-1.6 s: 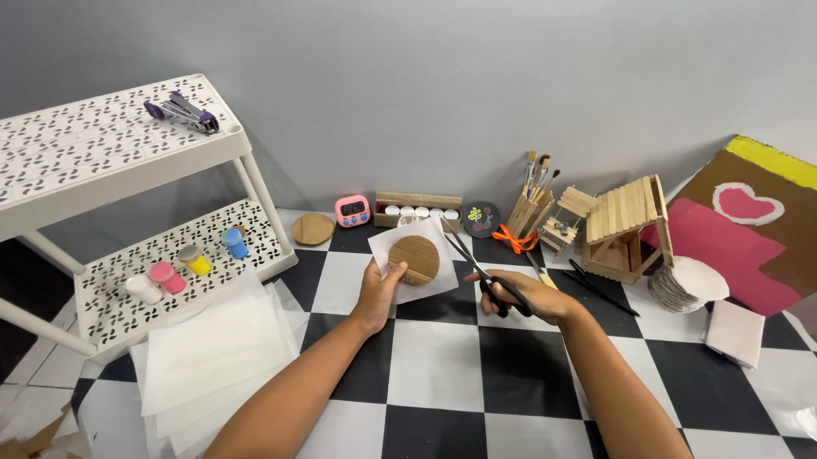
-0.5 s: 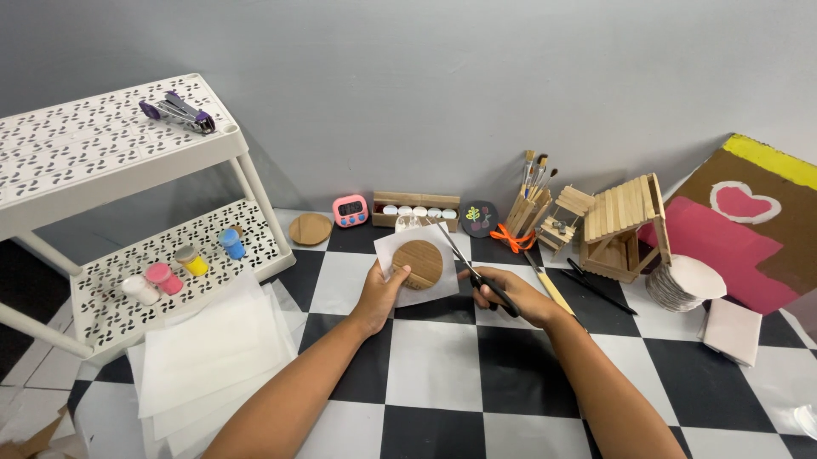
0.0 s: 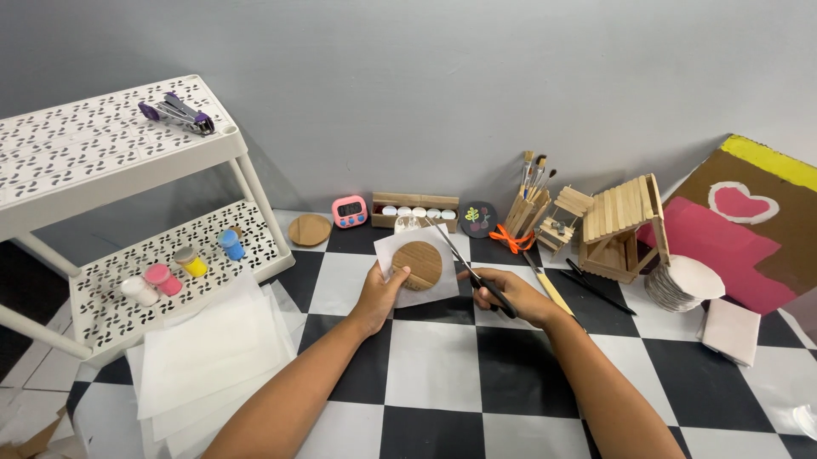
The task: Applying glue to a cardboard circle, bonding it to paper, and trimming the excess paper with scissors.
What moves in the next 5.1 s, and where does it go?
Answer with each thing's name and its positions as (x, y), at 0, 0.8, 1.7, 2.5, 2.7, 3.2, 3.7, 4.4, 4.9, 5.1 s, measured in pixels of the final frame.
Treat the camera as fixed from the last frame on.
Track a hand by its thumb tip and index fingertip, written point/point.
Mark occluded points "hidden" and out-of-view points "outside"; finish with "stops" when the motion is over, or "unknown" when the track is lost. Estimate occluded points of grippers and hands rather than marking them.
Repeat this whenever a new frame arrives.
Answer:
cardboard circle glued on white paper: (416, 265) (414, 268) (422, 276) (423, 282) (423, 283) (426, 287) (426, 291) stops
black-handled scissors: (474, 275) (478, 277) (481, 280) (489, 283) (491, 284) (492, 285) (488, 285) stops
left hand: (410, 267)/(407, 248) (407, 270)/(406, 253) (414, 276)/(416, 259) (413, 280)/(419, 265) (414, 279)/(420, 265) (418, 286)/(424, 269) (419, 288)/(426, 270) (422, 287)/(429, 277) stops
right hand: (474, 289)/(460, 277) (482, 300)/(471, 284) (487, 301)/(473, 285) (495, 307)/(480, 287) (494, 307)/(480, 288) (494, 309)/(479, 292) (491, 306)/(474, 283) (488, 307)/(469, 287) stops

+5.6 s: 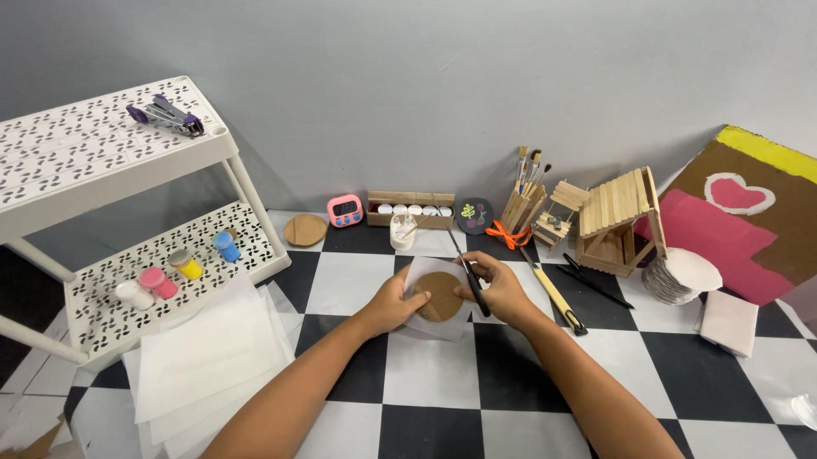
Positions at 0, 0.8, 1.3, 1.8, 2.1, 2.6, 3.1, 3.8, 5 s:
cardboard circle glued on white paper: (437, 297) (414, 262) (408, 259) (408, 263) (406, 261) (409, 263) (410, 265) (407, 266) (414, 275)
left hand: (430, 295)/(434, 267) (414, 260)/(411, 255) (407, 258)/(405, 249) (405, 263)/(403, 245) (402, 261)/(401, 247) (407, 262)/(405, 249) (407, 263)/(406, 250) (405, 263)/(405, 252) (412, 272)/(413, 265)
right hand: (451, 295)/(455, 260) (452, 278)/(450, 257) (467, 284)/(456, 278) (469, 281)/(457, 276) (468, 281)/(458, 277) (466, 281)/(457, 275) (464, 285)/(456, 276) (471, 295)/(462, 278) (476, 299)/(465, 284)

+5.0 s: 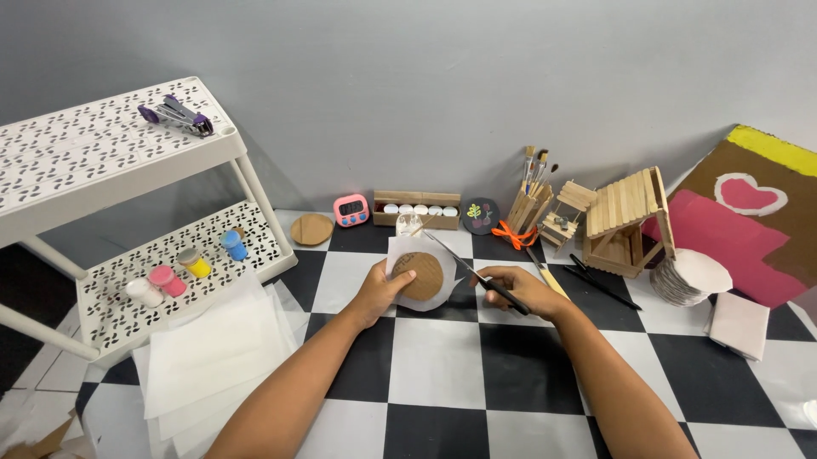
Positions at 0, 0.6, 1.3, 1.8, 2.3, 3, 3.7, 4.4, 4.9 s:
cardboard circle glued on white paper: (417, 275) (419, 281) (421, 286) (425, 288) (443, 289) (434, 271) (407, 253) stops
left hand: (416, 272)/(417, 266) (418, 279)/(421, 270) (421, 283)/(425, 273) (424, 285)/(427, 266) (440, 288)/(444, 265) (432, 277)/(427, 260) (410, 257)/(403, 241) stops
right hand: (480, 300)/(469, 285) (486, 305)/(474, 285) (488, 309)/(476, 287) (477, 293)/(472, 267) (451, 284)/(466, 251) (456, 279)/(465, 258) (466, 287)/(458, 281) stops

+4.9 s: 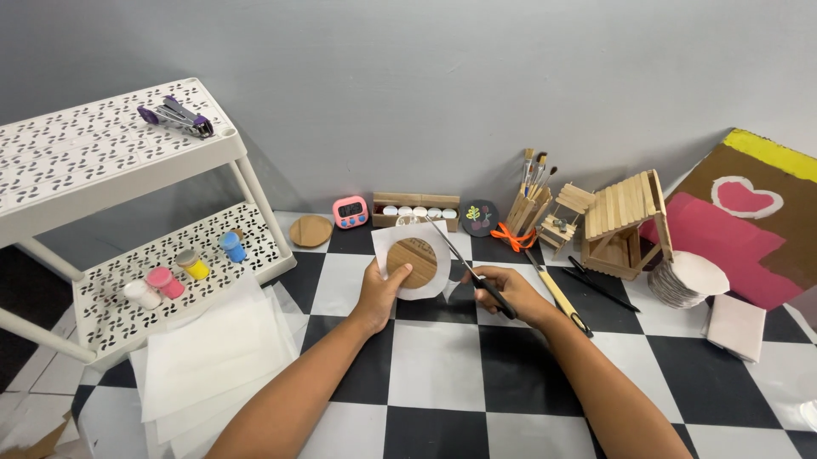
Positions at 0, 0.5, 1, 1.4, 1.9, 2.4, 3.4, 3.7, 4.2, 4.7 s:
right hand: (470, 296)/(462, 282) (475, 300)/(468, 286) (478, 304)/(472, 287) (485, 301)/(480, 287) (480, 301)/(472, 290) stops

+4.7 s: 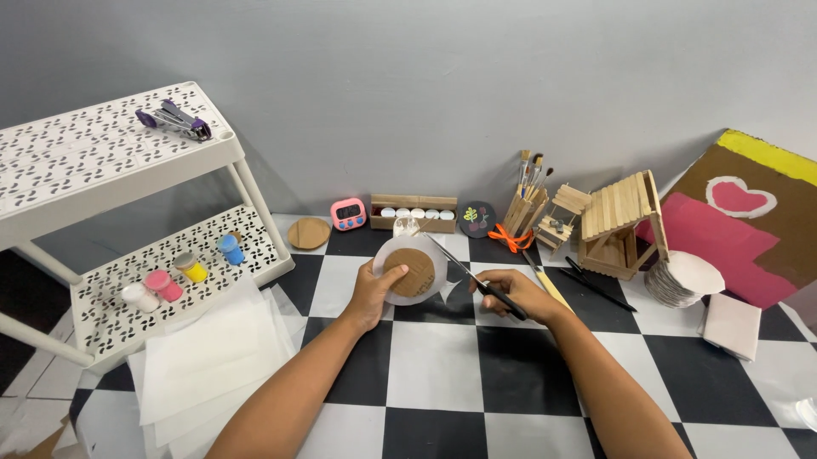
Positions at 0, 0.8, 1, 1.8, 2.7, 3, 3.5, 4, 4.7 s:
cardboard circle glued on white paper: (408, 272) (413, 277) (412, 278) (376, 267) (373, 280) stops
black-handled scissors: (477, 280) (477, 282) (477, 283) (495, 275) stops
left hand: (412, 265)/(408, 257) (415, 271)/(412, 264) (415, 272)/(412, 264) (374, 261)/(368, 239) (432, 292)/(427, 274) (450, 310)/(436, 275) (519, 407)/(515, 334) outside/(679, 395) outside
right hand: (477, 306)/(470, 290) (478, 310)/(471, 292) (479, 311)/(472, 294) (494, 303)/(509, 280) (463, 296)/(458, 268) (416, 321)/(420, 283) (485, 393)/(490, 342) (629, 438)/(641, 386) outside

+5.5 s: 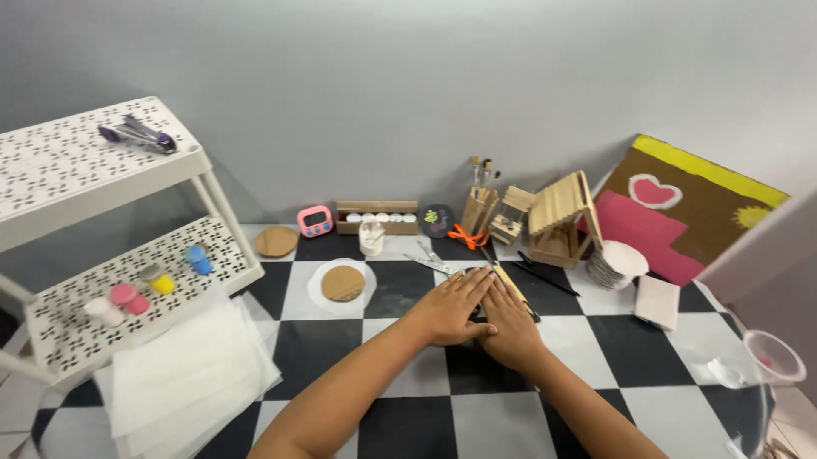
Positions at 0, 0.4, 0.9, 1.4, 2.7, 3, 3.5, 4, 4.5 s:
cardboard circle glued on white paper: (342, 284) (342, 284) (358, 286) (386, 277) (392, 243) (390, 239) (377, 232) (400, 250) (376, 234)
black-handled scissors: (444, 269) (444, 269) (444, 269) (444, 269) (459, 270) (467, 280) (469, 266) (458, 274) (442, 285)
left hand: (497, 336)/(493, 278) (408, 309)/(399, 264) (339, 268)/(336, 271) (379, 277)/(373, 252) (402, 260)/(387, 243) (402, 256)/(385, 239) (391, 246)/(373, 233) (405, 269)/(396, 247) (392, 249)/(372, 232)
right hand: (467, 325)/(478, 285) (379, 311)/(383, 272) (369, 316)/(367, 287) (397, 315)/(397, 286) (471, 292)/(473, 272) (480, 308)/(479, 275) (468, 277)/(459, 271) (464, 285)/(446, 276) (442, 304)/(434, 288)

